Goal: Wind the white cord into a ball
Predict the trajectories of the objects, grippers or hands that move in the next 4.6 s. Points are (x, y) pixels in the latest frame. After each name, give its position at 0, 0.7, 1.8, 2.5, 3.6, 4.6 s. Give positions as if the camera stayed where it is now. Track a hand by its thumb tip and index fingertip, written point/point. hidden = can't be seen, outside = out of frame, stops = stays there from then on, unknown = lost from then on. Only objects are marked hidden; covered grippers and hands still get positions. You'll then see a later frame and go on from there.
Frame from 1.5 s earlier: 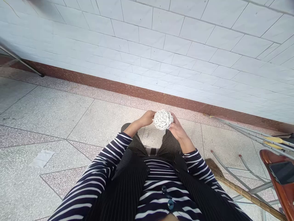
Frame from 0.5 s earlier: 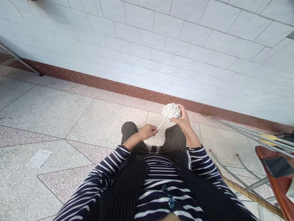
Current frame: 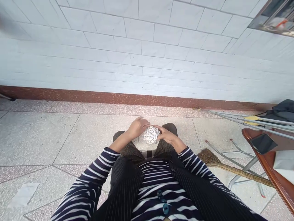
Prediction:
large white cord ball: (151, 134) (160, 113) (153, 124) (158, 117) (160, 112) (155, 123)
left hand: (149, 125)/(149, 128) (153, 134)/(150, 140) (149, 123)/(148, 126) (151, 129)/(151, 133) (153, 130)/(152, 136) (157, 128)/(157, 123)
right hand: (156, 140)/(150, 127) (157, 121)/(163, 108) (154, 131)/(154, 119) (161, 123)/(158, 110) (161, 119)/(163, 108) (159, 125)/(157, 118)

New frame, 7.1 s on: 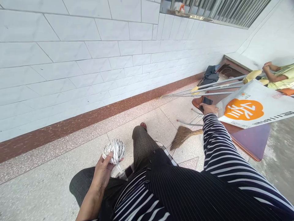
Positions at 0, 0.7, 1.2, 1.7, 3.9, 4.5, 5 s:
large white cord ball: (114, 151) (115, 150) (119, 148) (124, 145) hidden (108, 139) (108, 139)
left hand: (113, 151)/(113, 146) (114, 150)/(115, 145) (117, 148)/(117, 144) (124, 146)/(120, 140) (107, 149)/(112, 150) (114, 143)/(117, 146) (117, 153)/(122, 154)

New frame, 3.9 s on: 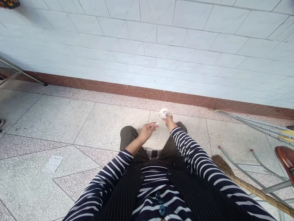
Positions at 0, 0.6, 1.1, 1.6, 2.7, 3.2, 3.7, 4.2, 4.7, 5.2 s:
small white cord coil: hidden hidden hidden (167, 124) (168, 123) (169, 113) (169, 124) (170, 108) (162, 129) (163, 133)
left hand: (158, 125)/(159, 128) (161, 123)/(162, 127) (159, 132)/(160, 136) (163, 125)/(167, 120) (167, 122)/(166, 124) (168, 120)/(166, 122) (167, 121)/(166, 124) (167, 116)/(167, 119) (162, 124)/(161, 126) (160, 131)/(159, 134)

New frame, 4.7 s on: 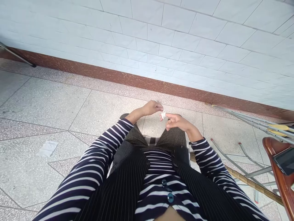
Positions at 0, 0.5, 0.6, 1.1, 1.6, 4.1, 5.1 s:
small white cord coil: (163, 115) (163, 120) (162, 122) (159, 123) (163, 119) (156, 114) (164, 107)
left hand: (163, 110)/(161, 113) (160, 118)/(159, 120) (160, 116)/(158, 119) (159, 118)/(159, 121) (160, 117)/(160, 120) (154, 107)/(153, 110) (159, 121)/(158, 125)
right hand: (166, 127)/(159, 115) (166, 133)/(161, 121) (166, 135)/(158, 123) (162, 135)/(155, 123) (163, 128)/(160, 122) (157, 126)/(152, 117) (161, 119)/(160, 108)

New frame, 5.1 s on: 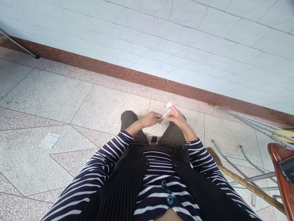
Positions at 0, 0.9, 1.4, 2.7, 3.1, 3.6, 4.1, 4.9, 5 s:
small white cord coil: (169, 106) (170, 103) (172, 103) (171, 102) (162, 116) (171, 108) (166, 113) (164, 119) (166, 116)
left hand: (163, 120)/(161, 124) (162, 114)/(159, 119) (163, 115)/(162, 120) (162, 116)/(161, 119) (160, 108)/(159, 111) (162, 117)/(161, 121) (160, 115)/(160, 118) stops
right hand: (165, 118)/(164, 106) (166, 117)/(166, 104) (167, 116)/(166, 103) (169, 116)/(167, 100) (162, 126)/(160, 120) (166, 113)/(167, 110) (165, 125)/(163, 116) (163, 129)/(160, 121) (168, 124)/(163, 118)

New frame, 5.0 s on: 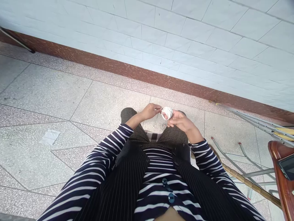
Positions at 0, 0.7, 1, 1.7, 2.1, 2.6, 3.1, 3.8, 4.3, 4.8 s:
small white cord coil: (167, 113) (167, 113) (167, 116) (169, 112) (170, 108) (170, 101) (165, 110) (169, 101) (170, 102) (174, 97)
left hand: (162, 110)/(161, 114) (162, 109)/(162, 112) (164, 114)/(168, 108) (168, 113)/(168, 110) (165, 112)/(166, 110) (165, 112)/(162, 117) (164, 105)/(162, 110) (163, 104)/(162, 110) (165, 108)/(163, 112) (167, 111)/(164, 115)
right hand: (169, 122)/(164, 116) (163, 118)/(166, 118) (165, 117)/(166, 118) (168, 111)/(169, 111) (173, 106)/(172, 106) (166, 101)/(172, 103) (164, 112)/(163, 111) (168, 101)/(168, 100) (170, 103)/(171, 103) (173, 98)/(175, 99)

